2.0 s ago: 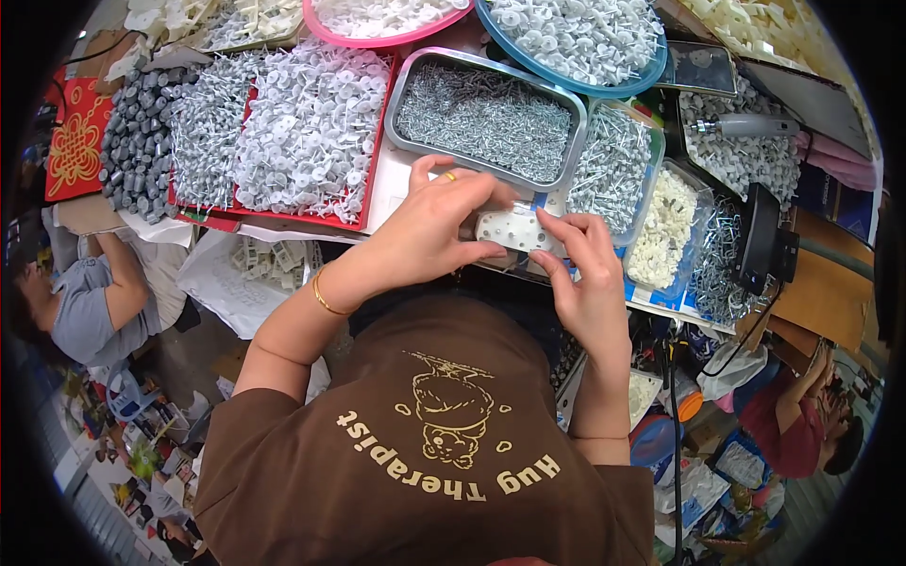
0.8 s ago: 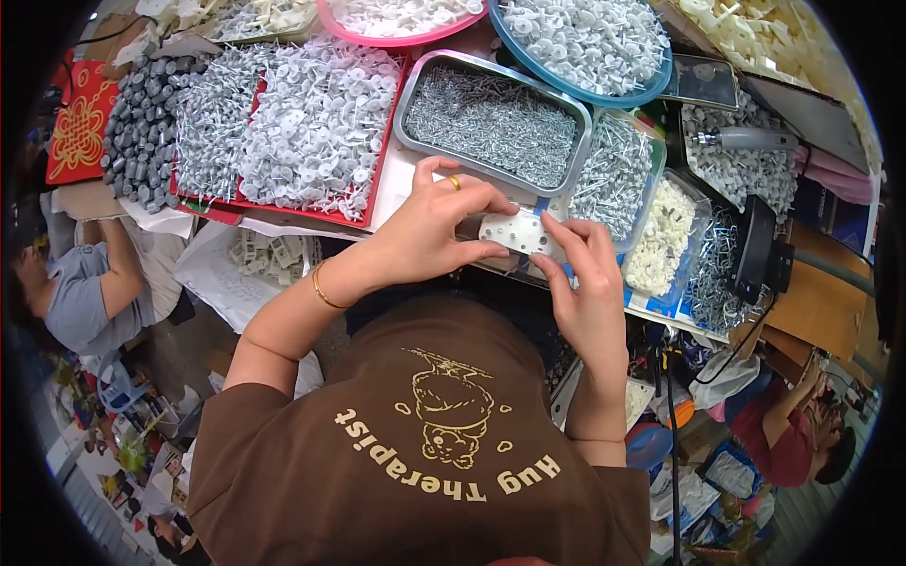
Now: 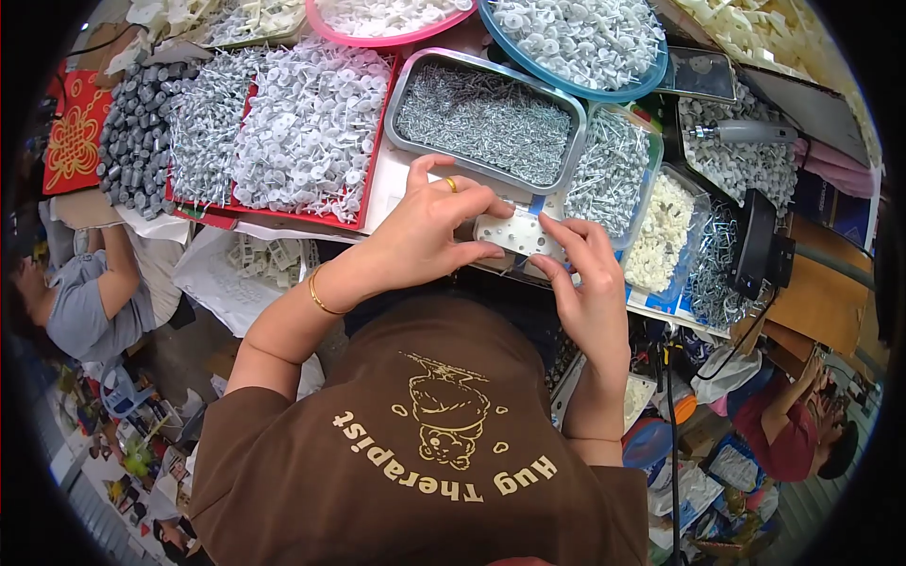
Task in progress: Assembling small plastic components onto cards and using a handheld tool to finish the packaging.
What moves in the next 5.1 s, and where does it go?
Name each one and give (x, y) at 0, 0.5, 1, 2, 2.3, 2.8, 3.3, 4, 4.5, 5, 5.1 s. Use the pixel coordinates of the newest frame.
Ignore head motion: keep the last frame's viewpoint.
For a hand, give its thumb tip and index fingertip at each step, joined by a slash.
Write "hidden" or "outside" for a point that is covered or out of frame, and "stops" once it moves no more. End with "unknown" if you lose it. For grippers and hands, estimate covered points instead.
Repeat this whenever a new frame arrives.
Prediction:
left hand: (496, 259)/(502, 220) (495, 259)/(501, 221) (496, 256)/(498, 216) (483, 244)/(501, 216) (499, 247)/(493, 214) (492, 247)/(496, 213) (486, 248)/(498, 215) (481, 242)/(496, 214) (475, 153)/(482, 138) (485, 140)/(475, 137) (482, 138)/(474, 135)
right hand: (543, 256)/(546, 217) (541, 256)/(546, 216) (543, 254)/(544, 214) (541, 252)/(547, 214) (551, 259)/(546, 217) (543, 274)/(557, 232) (506, 280)/(524, 265) (644, 255)/(654, 252) (636, 253)/(640, 238) (548, 264)/(557, 256) (551, 267)/(554, 257)

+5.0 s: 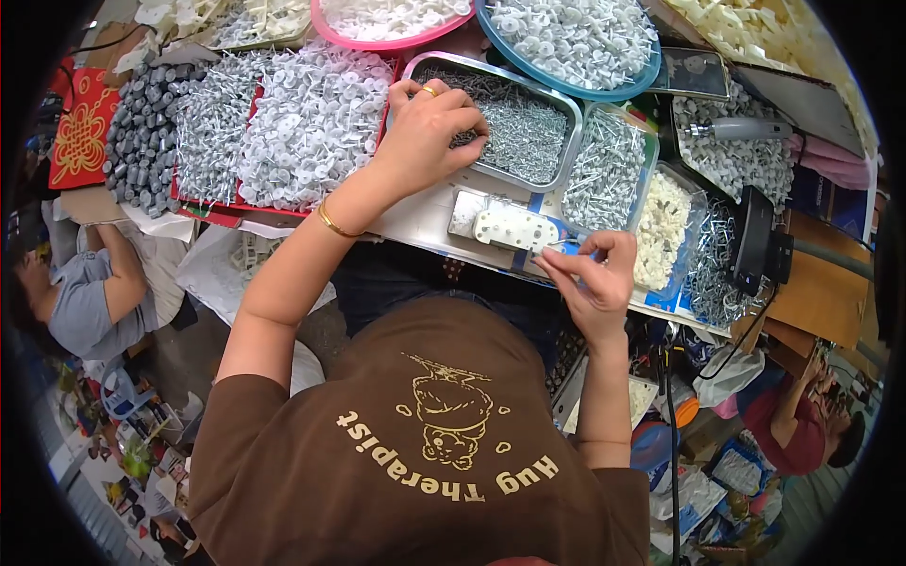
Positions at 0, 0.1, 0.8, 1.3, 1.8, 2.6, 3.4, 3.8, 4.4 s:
gray electric screwdriver: (743, 129) (743, 129) (743, 129) (743, 129) (743, 129) (743, 129) (774, 115) (758, 260) (715, 313)
left hand: (482, 140)/(473, 137) (479, 138)/(472, 135) (476, 171)/(474, 164) (473, 220)/(469, 215) (470, 236)/(470, 227) (499, 255)/(513, 248) (497, 144)/(493, 137) (526, 213)/(521, 206) (548, 266)/(548, 255)
right hand: (546, 260)/(555, 252) (549, 263)/(552, 252) (553, 174)/(557, 170) (558, 184)/(563, 179) (551, 174)/(556, 169) (695, 126)/(698, 126) (724, 108)/(767, 112) (749, 215)/(710, 179) (673, 279)/(647, 225)

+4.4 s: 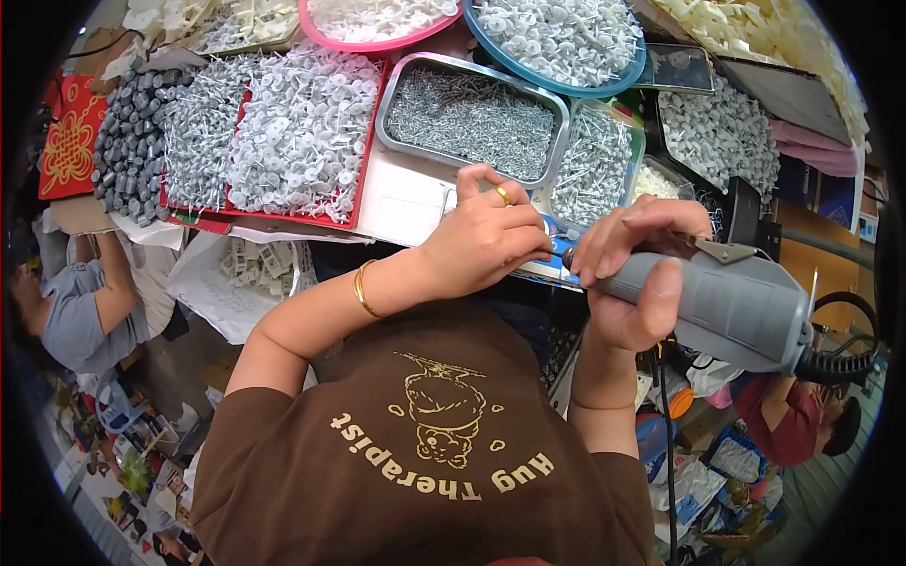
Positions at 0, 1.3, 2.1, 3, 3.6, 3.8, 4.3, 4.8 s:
white plastic gearbox housing: hidden (500, 222) (478, 222) (504, 226) hidden hidden hidden hidden
gray electric screwdriver: (708, 300) (644, 224) (570, 268) (753, 194) (741, 134) stops
left hand: (541, 262)/(540, 250) (495, 247)/(479, 208) (491, 246)/(486, 208) (475, 239)/(488, 203) (222, 240)/(232, 220) (230, 107)/(229, 107) (232, 22)/(222, 18) (405, 161)/(407, 132)
right hand: (666, 268)/(639, 217) (584, 197)/(567, 189) (479, 237)/(502, 214) (730, 144)/(702, 140) (718, 202)/(722, 201) (690, 235)/(697, 231) (683, 227)/(689, 227) (682, 205)/(682, 197)

